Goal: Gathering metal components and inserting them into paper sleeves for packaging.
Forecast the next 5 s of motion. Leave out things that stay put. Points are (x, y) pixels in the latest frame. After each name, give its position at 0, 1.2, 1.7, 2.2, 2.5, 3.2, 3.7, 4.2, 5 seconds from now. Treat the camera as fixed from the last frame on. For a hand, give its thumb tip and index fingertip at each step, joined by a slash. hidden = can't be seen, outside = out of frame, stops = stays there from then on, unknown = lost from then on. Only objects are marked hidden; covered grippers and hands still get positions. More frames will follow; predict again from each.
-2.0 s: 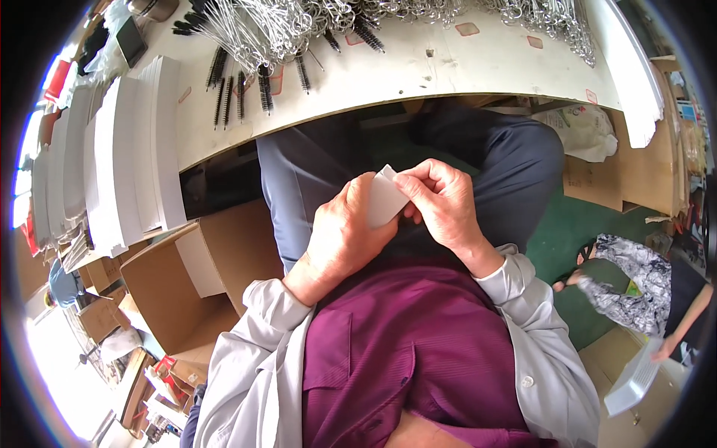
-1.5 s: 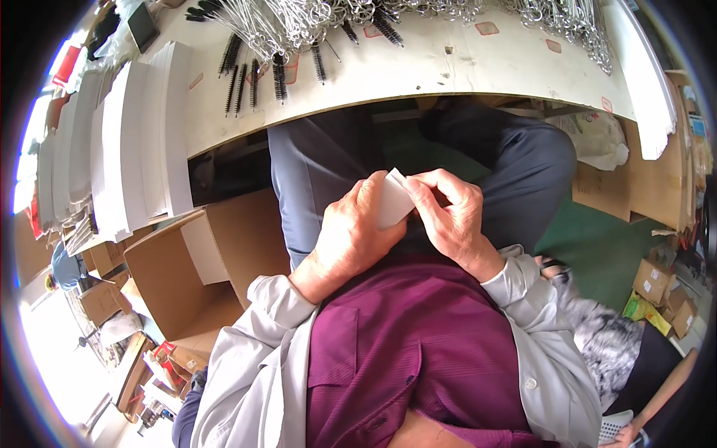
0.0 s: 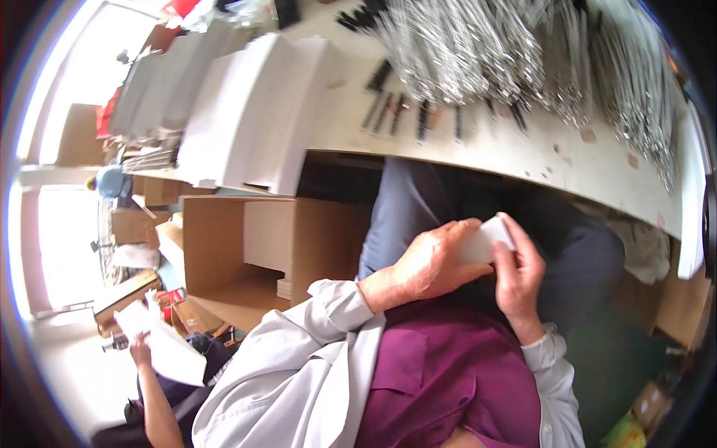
white paper sleeve box: hidden hidden (699, 194) (698, 196) hidden (496, 169) (482, 160) (468, 166) (475, 174)
left hand: (478, 266)/(475, 226) (347, 134)/(345, 111) (480, 168)/(495, 150) (491, 160)/(506, 146) (501, 165)/(515, 150) (533, 212)/(565, 167) (511, 184)/(539, 146) (506, 186)/(533, 155) (516, 201)/(535, 164)
right hand: (500, 241)/(503, 214) (599, 185)/(599, 181) (675, 243)/(690, 236) (682, 246)/(699, 238) unknown

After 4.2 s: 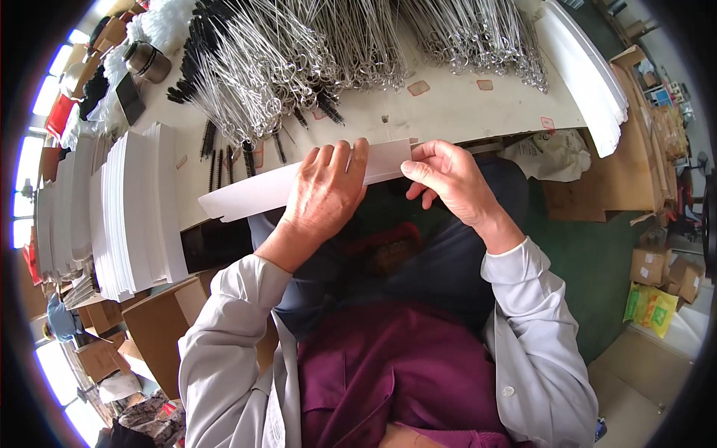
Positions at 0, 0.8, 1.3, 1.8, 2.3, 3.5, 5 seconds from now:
white paper sleeve box: (308, 181) (317, 185) (330, 173) (342, 141) (363, 153) (331, 210) (345, 236)
left hand: (354, 180)/(362, 140) (371, 188)/(372, 146) (362, 186)/(356, 139) (358, 163)/(347, 119) (367, 177)/(353, 136) (322, 243)/(309, 195) (355, 253)/(342, 211)
right hand: (405, 164)/(406, 160) (397, 184)/(392, 140) (399, 173)/(388, 132) (412, 144)/(394, 110) (401, 170)/(393, 124) (408, 178)/(393, 161) (358, 237)/(360, 240)

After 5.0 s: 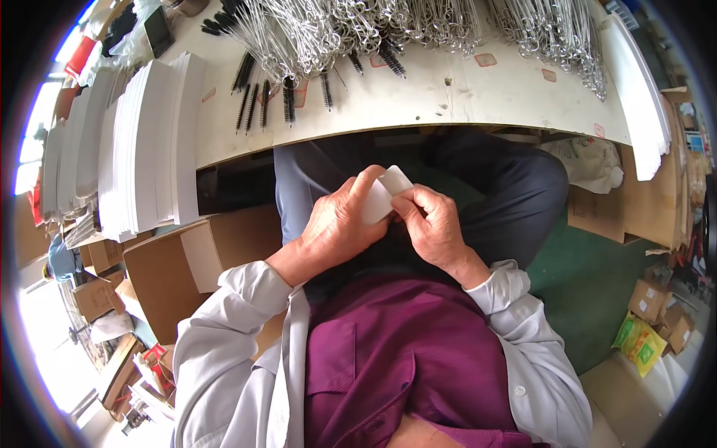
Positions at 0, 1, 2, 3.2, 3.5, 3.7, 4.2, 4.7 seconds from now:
white paper sleeve box: (381, 197) (375, 208) (381, 214) (381, 205) (372, 201) (368, 194) (212, 143) (208, 53)
left hand: (386, 217)/(381, 170) (391, 221)/(371, 174) (388, 226)/(378, 191) (388, 217)/(377, 181) (389, 216)/(373, 177) (378, 228)/(358, 177) (225, 102)/(200, 123) (328, 4)/outside
right hand: (394, 200)/(395, 204) (391, 197)/(388, 192) (393, 196)/(395, 204) (383, 214)/(381, 178) (381, 208)/(377, 176) (399, 170)/(395, 140) (440, 93)/(440, 83) (439, 94)/(439, 89)

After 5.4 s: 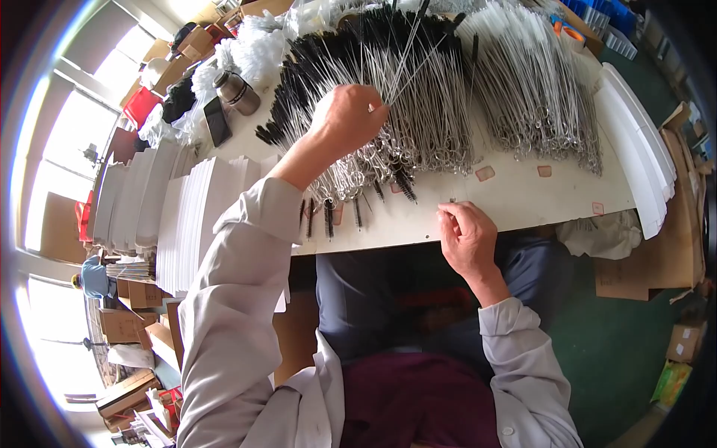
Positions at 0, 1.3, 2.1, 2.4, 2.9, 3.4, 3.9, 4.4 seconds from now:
bunch of black-bristled wire brushes: (401, 65) (396, 61) (359, 77) (417, 122) (509, 168) (519, 191) (543, 198) (570, 171)
left hand: (384, 111)/(374, 110) (390, 110)/(388, 119) (361, 154)/(355, 164) (402, 205)/(397, 211) (435, 238)/(440, 245) (438, 250)/(452, 261) (480, 275)/(489, 287) (492, 223)/(492, 226)
right hand: (443, 213)/(445, 209) (442, 147)/(437, 148) (403, 79)/(405, 79) (418, 114)/(398, 122) (501, 161)/(482, 162) (504, 191)/(498, 190) (555, 187)/(528, 190) (567, 172)/(550, 171)

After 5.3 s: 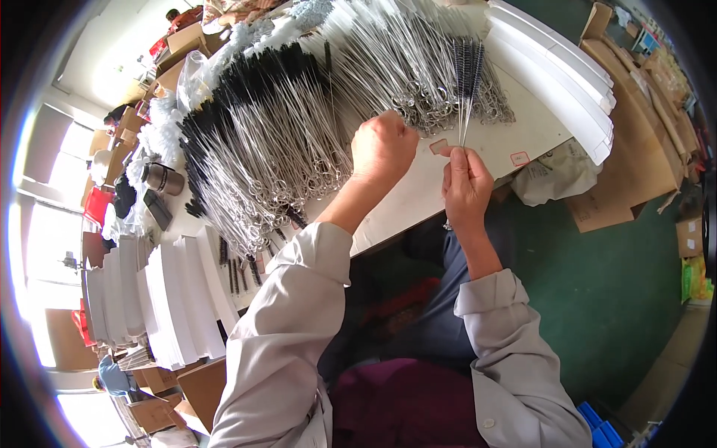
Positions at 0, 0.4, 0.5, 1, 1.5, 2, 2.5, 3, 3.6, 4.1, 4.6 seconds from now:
white paper sleeve box: (216, 280) (216, 280) (216, 280) (216, 280) (216, 280) (216, 280) (216, 280) (216, 280) (225, 290) (218, 293) (187, 283)
bunch of black-bristled wire brushes: (463, 132) (452, 128) (439, 119) (391, 96) (391, 94) (383, 109) (348, 234) (353, 257) (355, 266) (349, 279) (333, 319)
bunch of white-bristled wire brushes: hidden (367, 88) (364, 83) (333, 55) (250, 30) (246, 162) (338, 255) (356, 265) (353, 269) (347, 281) (333, 322)
left hand: (409, 132)/(399, 135) (392, 132)/(387, 132) (390, 123)/(386, 123) (327, 63)/(329, 66) (131, 52)/(148, 33) (102, 144)/(129, 125) (250, 188)/(258, 193) (279, 240)/(281, 234) (237, 287)/(214, 294) (230, 309)/(230, 311) (204, 281)/(204, 263)
right hand: (456, 149)/(439, 153) (449, 137)/(432, 148) (436, 117)/(420, 132) (384, 85)/(372, 93) (382, 87)/(373, 93) (380, 102)/(368, 124) (363, 246)/(357, 266) (365, 268)/(361, 283) (367, 278)/(370, 288) (357, 289)/(362, 299) (346, 327)/(353, 337)

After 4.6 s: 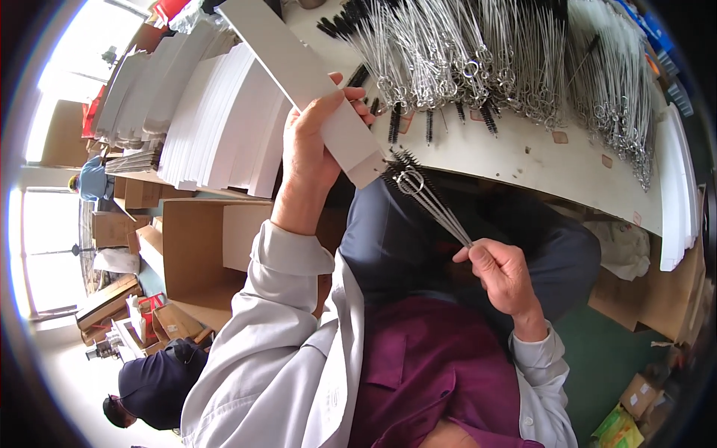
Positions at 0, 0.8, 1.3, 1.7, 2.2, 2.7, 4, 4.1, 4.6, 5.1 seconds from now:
white paper sleeve box: (303, 84) (368, 105) (436, 155) (428, 222) (428, 233) (423, 231) (424, 231) (424, 231) (416, 232) (414, 237)
bunch of black-bristled wire brushes: (457, 230) (459, 223) (471, 227) (480, 231) (491, 236) (487, 219) (489, 227) (489, 228) (487, 226) (473, 226)
bunch of white-bristled wire brushes: (454, 233) (457, 226) (469, 231) (479, 235) (490, 239) (482, 229) (484, 240) (484, 243) (482, 238) (471, 235)
left hand: (336, 94)/(341, 77) (397, 121)/(415, 122) (454, 239)/(452, 228) (446, 243)/(463, 216) (437, 240)/(445, 211) (442, 237)/(439, 210) (439, 247)/(450, 216) (439, 249)/(451, 217) (432, 247)/(445, 215) (435, 248)/(443, 216)
right hand: (473, 246)/(460, 259) (470, 233)/(461, 250) (493, 212)/(481, 214) (476, 233)/(472, 222) (515, 201)/(514, 207) (502, 207)/(497, 203) (506, 212)/(500, 223) (508, 208)/(502, 218) (503, 212)/(500, 214) (479, 228)/(485, 227)

